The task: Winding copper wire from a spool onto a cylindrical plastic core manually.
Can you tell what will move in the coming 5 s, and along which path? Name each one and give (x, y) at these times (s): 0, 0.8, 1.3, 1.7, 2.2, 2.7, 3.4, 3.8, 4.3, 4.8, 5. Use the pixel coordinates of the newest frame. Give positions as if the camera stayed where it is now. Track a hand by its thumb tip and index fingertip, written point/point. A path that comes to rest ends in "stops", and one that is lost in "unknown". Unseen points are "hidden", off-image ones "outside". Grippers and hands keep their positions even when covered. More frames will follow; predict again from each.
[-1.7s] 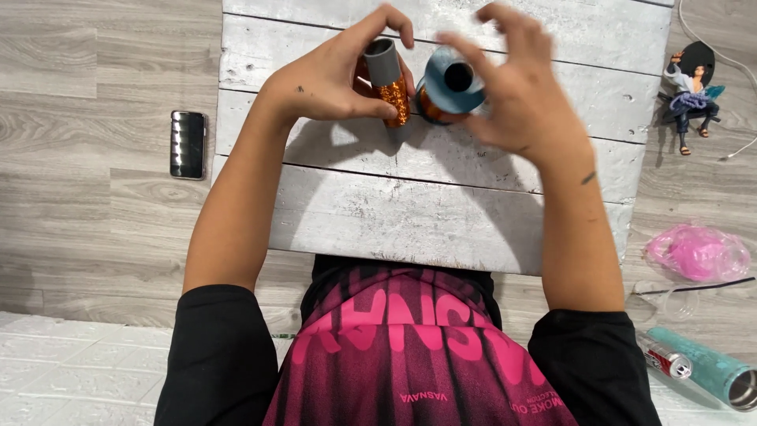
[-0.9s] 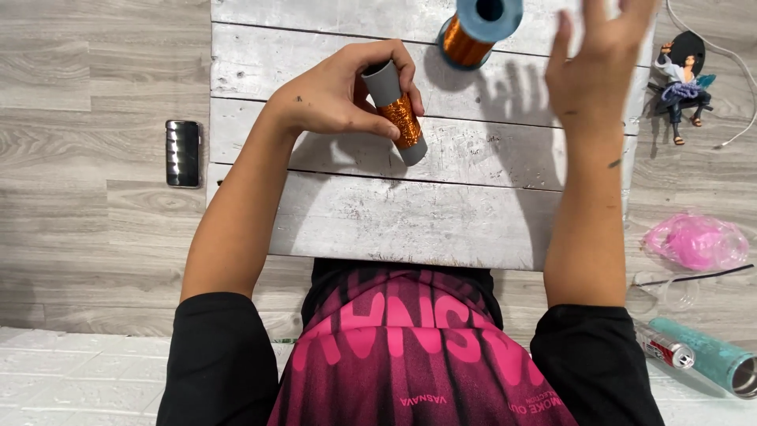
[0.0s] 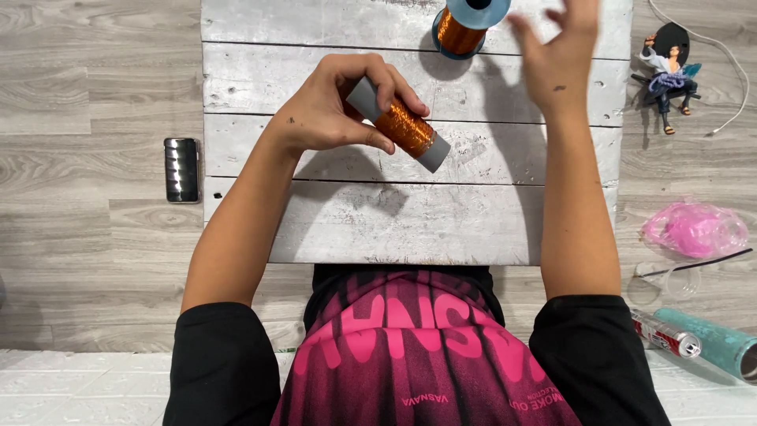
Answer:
gray plastic tube wound with copper wire: (401, 125) (376, 42) (384, 25) (391, 76) (407, 72) (430, 90) (448, 79) (448, 79) (443, 88) (452, 81) (454, 79)
left hand: (401, 149)/(382, 111) (389, 58)/(376, 22) (378, 44)/(385, 28) (382, 85)/(403, 57) (417, 87)/(432, 54) (433, 109)/(430, 67) (440, 95)/(428, 68) (446, 100)/(435, 71) (447, 109)/(447, 80) (448, 99)/(450, 74) (446, 97)/(443, 80)
right hand: (515, 11)/outside (398, 97)/(388, 63) (414, 64)/(405, 50) (405, 74)/(411, 50) (395, 85)/(438, 24) (436, 100)/(446, 68) (430, 107)/(454, 64) (448, 102)/(449, 60) (450, 105)/(441, 65) (422, 96)/(466, 64) (425, 84)/(469, 52)

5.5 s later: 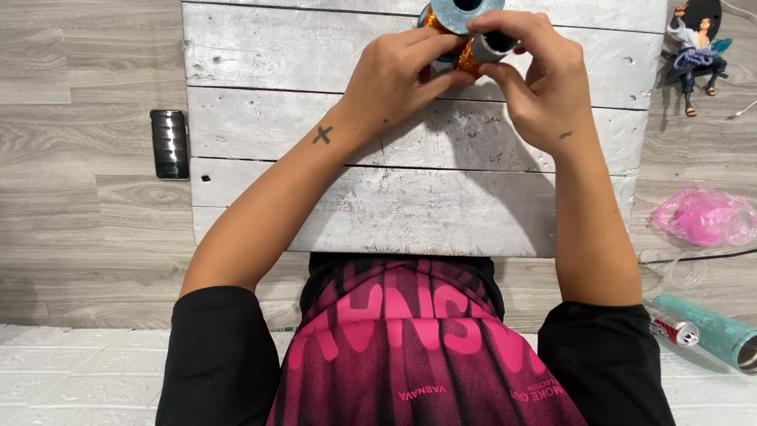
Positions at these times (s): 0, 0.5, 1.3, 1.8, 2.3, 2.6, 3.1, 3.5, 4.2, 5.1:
gray plastic tube wound with copper wire: (480, 52) (484, 50) (485, 45) (485, 51) (485, 55) (501, 47) (492, 41) (489, 14) (439, 12) (400, 40)
blue spool of copper wire: (452, 20) (452, 20) (452, 20) (452, 20) (455, 27) (453, 32) (441, 29) (430, 27) (408, 56) (402, 17)
left hand: (471, 76)/(462, 46) (472, 69)/(463, 49) (476, 69)/(461, 53) (477, 74)/(459, 56) (441, 61)/(454, 14) (459, 69)/(453, 12) unknown
right hand: (488, 65)/(477, 25) (469, 42)/(487, 21) (472, 43)/(498, 15) (478, 60)/(497, 10) (471, 65)/(515, 13) (508, 46)/(518, 13) (464, 69)/(501, 7) (491, 43)/outside (443, 41)/outside (406, 64)/(413, 13)

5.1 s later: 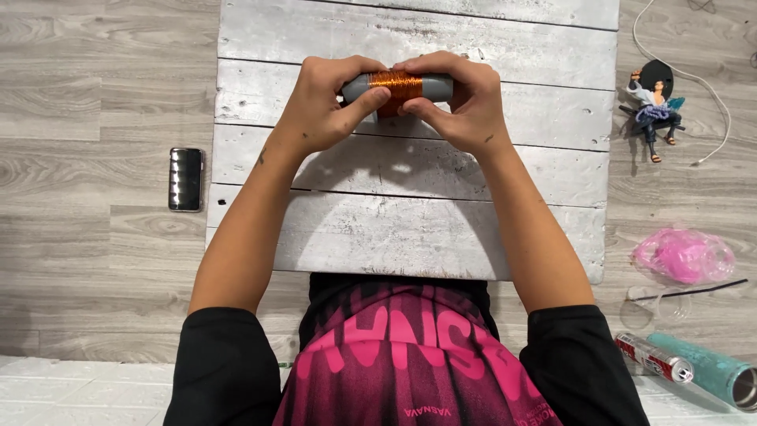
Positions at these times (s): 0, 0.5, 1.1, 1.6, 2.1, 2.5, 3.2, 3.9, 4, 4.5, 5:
gray plastic tube wound with copper wire: (396, 86) (394, 90) (398, 87) (403, 87) (396, 90) (399, 91) (403, 90) (414, 79) (419, 77) (432, 67) (468, 40)
blue spool of copper wire: (400, 105) (400, 105) (400, 105) (400, 105) (400, 105) (400, 105) (400, 105) (397, 96) (396, 100) (393, 79) (379, 38)
left hand: (387, 90)/(389, 78) (377, 61)/(377, 80) (388, 91)/(390, 70) (395, 108)/(396, 63) (386, 71)/(392, 83) (390, 105)/(388, 79) (396, 91)/(393, 79) (364, 108)/(398, 43) (386, 120)/(402, 56) (395, 90)/(395, 45) (379, 65)/(368, 12)
right hand: (401, 104)/(406, 67) (399, 111)/(406, 69) (396, 108)/(404, 70) (403, 104)/(407, 70) (400, 111)/(401, 71) (399, 110)/(400, 72) (402, 108)/(406, 76) (414, 96)/(419, 67) (418, 92)/(423, 64) (430, 89)/(439, 54) (465, 62)/(475, 34)

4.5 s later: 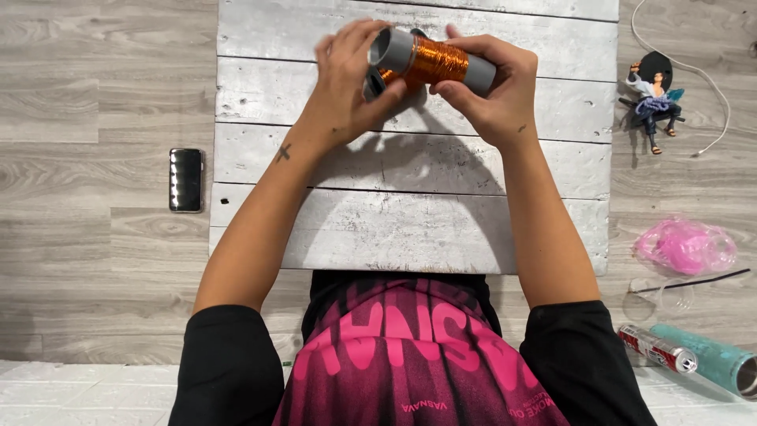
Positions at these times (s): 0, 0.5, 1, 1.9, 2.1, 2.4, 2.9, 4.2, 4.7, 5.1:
gray plastic tube wound with copper wire: (435, 62) (471, 34) (473, 35) (335, 26) (320, 15) (358, 108) (347, 39) (410, 127) (336, 23) (240, 2)
blue spool of copper wire: (396, 75) (381, 34) (413, 32) (398, 57) stops
left hand: (397, 86)/(396, 41) (381, 61)/(369, 8) (426, 19)/outside (348, 58)/(338, 17) (331, 40)/(330, 22) (347, 111)/(353, 117) (351, 60)/(334, 29) (402, 135)/(409, 114) (343, 40)/(330, 20) outside
right hand: (434, 84)/(441, 49) (468, 56)/(478, 28) (470, 58)/(483, 26) (374, 50)/(368, 23) (372, 49)/(361, 66) (383, 42)/(384, 53) (378, 45)/(384, 57) unknown

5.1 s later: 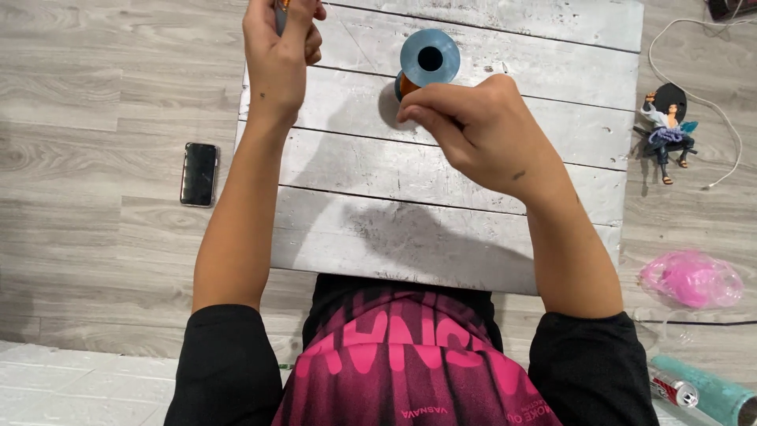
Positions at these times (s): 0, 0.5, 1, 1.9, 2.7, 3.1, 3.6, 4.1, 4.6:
gray plastic tube wound with copper wire: (283, 9) (413, 154) (385, 109) (397, 81) (401, 128) (408, 113) (391, 130) (408, 152) (417, 135)
left hand: outside/(304, 7) (400, 153)/(410, 142) (385, 124)/(367, 103) (391, 80)/(388, 65) (405, 147)/(373, 130) (419, 127)/(418, 111) (393, 150)/(378, 136) (409, 164)/(404, 148) (425, 145)/(449, 106)
right hand: (416, 107)/(408, 117) (477, 91)/(469, 100) (440, 129)/(454, 143) (407, 146)/(401, 137) (417, 137)/(422, 139) (429, 131)/(424, 128) (421, 137)/(426, 144) (442, 127)/(435, 129) (422, 138)/(418, 115)

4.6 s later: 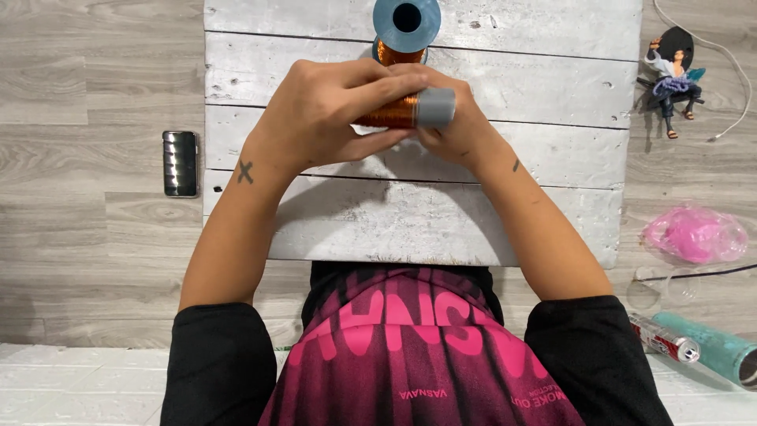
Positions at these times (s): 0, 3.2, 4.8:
gray plastic tube wound with copper wire: (393, 110) outside outside
left hand: (404, 120)/(425, 75) outside outside
right hand: (403, 112)/(397, 85) outside outside

